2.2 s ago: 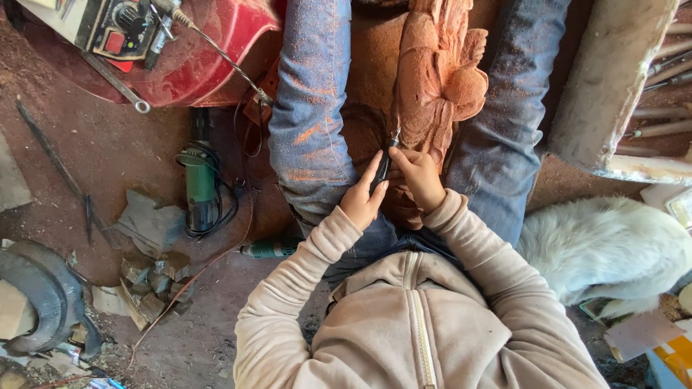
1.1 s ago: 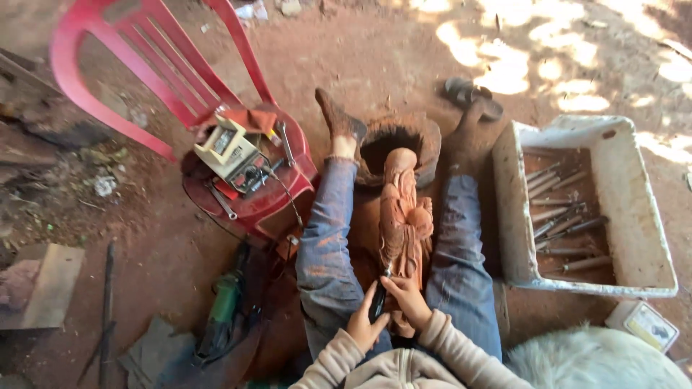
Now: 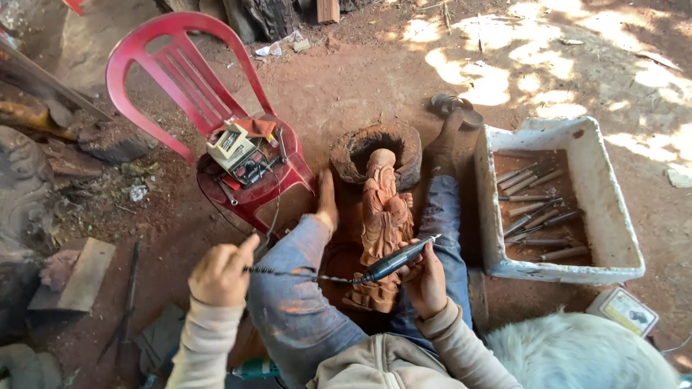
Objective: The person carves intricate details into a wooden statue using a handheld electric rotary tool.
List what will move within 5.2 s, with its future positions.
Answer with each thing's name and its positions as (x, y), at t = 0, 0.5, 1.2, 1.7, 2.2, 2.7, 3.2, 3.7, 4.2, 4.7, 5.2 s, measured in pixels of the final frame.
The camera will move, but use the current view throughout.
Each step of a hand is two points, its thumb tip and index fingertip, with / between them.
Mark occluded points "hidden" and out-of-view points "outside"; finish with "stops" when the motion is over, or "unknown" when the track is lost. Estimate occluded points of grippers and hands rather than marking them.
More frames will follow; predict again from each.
black corded rotary carving tool: (397, 260) (403, 278) (376, 288) (381, 260) (387, 251) (380, 230) (377, 234) (376, 234) (378, 234) stops
left hand: (244, 254)/(256, 240) (278, 247)/(278, 238) (303, 252)/(303, 238) (321, 249)/(327, 231) (341, 249)/(348, 238) (374, 238)/(372, 223) (378, 243)/(377, 227) stops
right hand: (431, 245)/(413, 243) (434, 260)/(416, 260) (400, 260)/(387, 262) (397, 237)/(389, 245) (395, 233)/(388, 242) (385, 220)/(381, 225) (381, 224)/(381, 234) (381, 223)/(384, 238) (384, 223)/(384, 237) (386, 225)/(387, 238) (384, 230)/(384, 238)

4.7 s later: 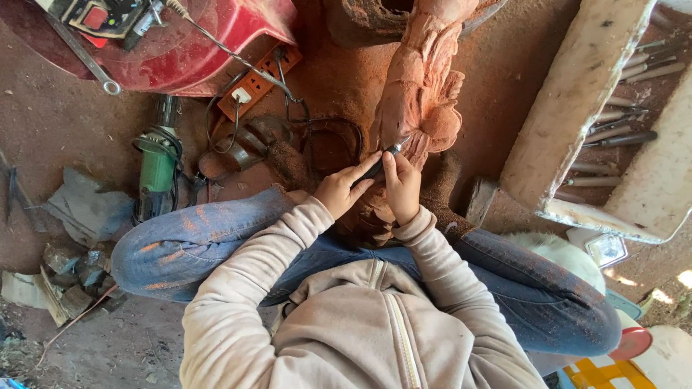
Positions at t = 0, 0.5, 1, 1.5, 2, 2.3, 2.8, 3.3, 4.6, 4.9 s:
black corded rotary carving tool: (374, 166) (377, 173) (373, 197) (303, 218) (293, 211) (324, 220) (336, 230) (343, 215) (344, 209) (339, 206)
left hand: (371, 182)/(377, 155) (371, 192)/(377, 161) (362, 231)/(370, 200) (302, 235)/(305, 203) (292, 227)/(294, 197) (326, 244)/(327, 210) (342, 223)/(355, 206) (354, 213)/(361, 205) (364, 205)/(368, 198) (359, 203)/(363, 195)
right hand: (389, 153)/(381, 172) (382, 161)/(377, 169) (373, 188)/(367, 181) (316, 205)/(307, 210) (303, 195)/(296, 200) (339, 198)/(336, 197) (372, 196)/(359, 208) (375, 185)/(361, 200) (366, 174)/(353, 186) (360, 175)/(350, 184)

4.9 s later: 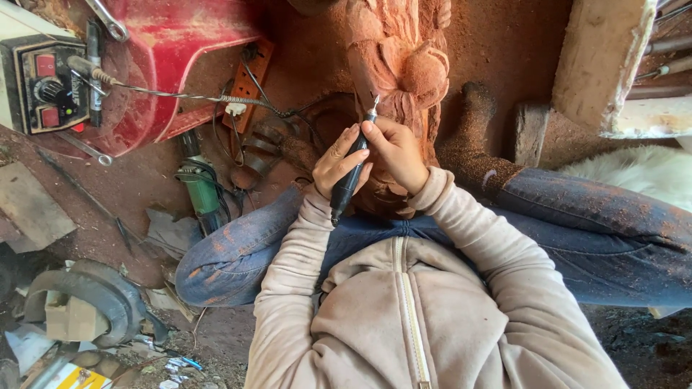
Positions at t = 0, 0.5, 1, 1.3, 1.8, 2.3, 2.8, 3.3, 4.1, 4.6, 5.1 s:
black corded rotary carving tool: (350, 170) (348, 167) (346, 164) (344, 161) (357, 155) (357, 152) (358, 152) (359, 147) (358, 147) (363, 163) (352, 187)
left hand: (372, 160)/(372, 150) (370, 159)/(368, 149) (368, 158)/(365, 144) (367, 154)/(362, 141) (370, 154)/(373, 146) (364, 151)/(375, 145) (365, 153)/(376, 143) (365, 148)/(378, 139) (366, 144)/(376, 134) (371, 164)/(384, 153) (370, 181)/(372, 170)
right hand: (364, 127)/(358, 141) (365, 123)/(358, 136) (362, 121)/(357, 136) (359, 118)/(356, 135) (365, 118)/(357, 132) (366, 116)/(358, 132) (367, 116)/(359, 129) (369, 111)/(359, 127) (362, 111)/(357, 134) (378, 121)/(372, 137) (376, 139)/(367, 150)

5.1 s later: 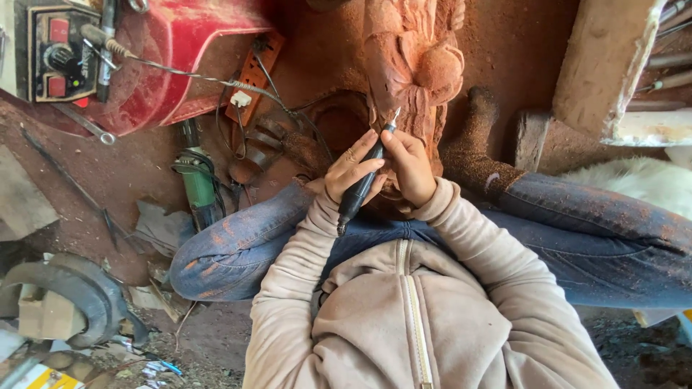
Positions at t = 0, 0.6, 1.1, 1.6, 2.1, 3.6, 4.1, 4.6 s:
black corded rotary carving tool: (362, 179) (375, 172) (403, 181) (405, 178) (402, 184) (370, 181) (361, 167) (354, 160)
left hand: (383, 172)/(386, 161) (395, 159)/(399, 152) (414, 168)/(419, 156) (413, 164)/(421, 148) (410, 170)/(419, 157) (369, 196)/(362, 169) (359, 184)/(359, 155) (350, 174)/(354, 147)
right hand: (388, 134)/(377, 144) (394, 117)/(382, 137) (406, 124)/(399, 148) (408, 117)/(402, 141) (405, 126)/(401, 152) (365, 154)/(378, 167) (373, 144)/(375, 164) (370, 138)/(365, 155)

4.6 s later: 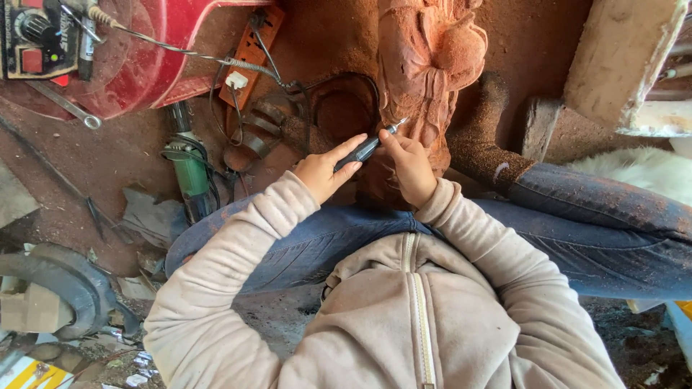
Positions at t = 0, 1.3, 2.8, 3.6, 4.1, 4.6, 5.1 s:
black corded rotary carving tool: (362, 151) (368, 160) (370, 152) (371, 164) (443, 368) outside outside
left hand: (358, 166)/(363, 139) (367, 182)/(368, 147) (364, 170)/(370, 139) (365, 198)/(356, 145) (352, 330)/(368, 318) outside (323, 382)/(302, 380)
right hand: (382, 130)/(374, 148) (381, 139)/(378, 158) (386, 137)/(382, 155) (382, 155)/(373, 144) (516, 385)/(492, 369) outside (447, 358)/(426, 329)

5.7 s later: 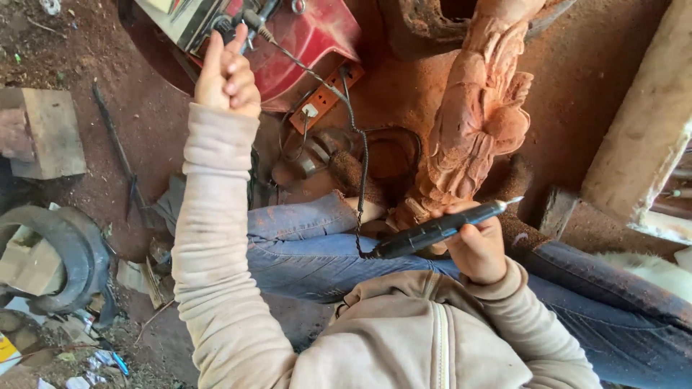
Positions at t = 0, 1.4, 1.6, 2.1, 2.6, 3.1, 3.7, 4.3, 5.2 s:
black corded rotary carving tool: (438, 229) (434, 220) (428, 214) (407, 211) (407, 217) (408, 219) (410, 223) (403, 200) (399, 189)
left hand: (209, 38)/(242, 26) (253, 24)/(264, 29) (287, 88)/(282, 40) (402, 229)/(409, 194) (402, 233)/(407, 205) (407, 232)/(411, 205) (412, 236)/(416, 208) (398, 214)/(411, 188) (392, 201)/(409, 180)
right hand: (465, 229)/(454, 211) (456, 219)/(445, 203) (450, 214)/(438, 197) (414, 206)/(407, 204) (420, 196)/(414, 213) (423, 196)/(416, 210) (427, 202)/(418, 215) (422, 188)/(408, 199) (420, 184)/(406, 189)

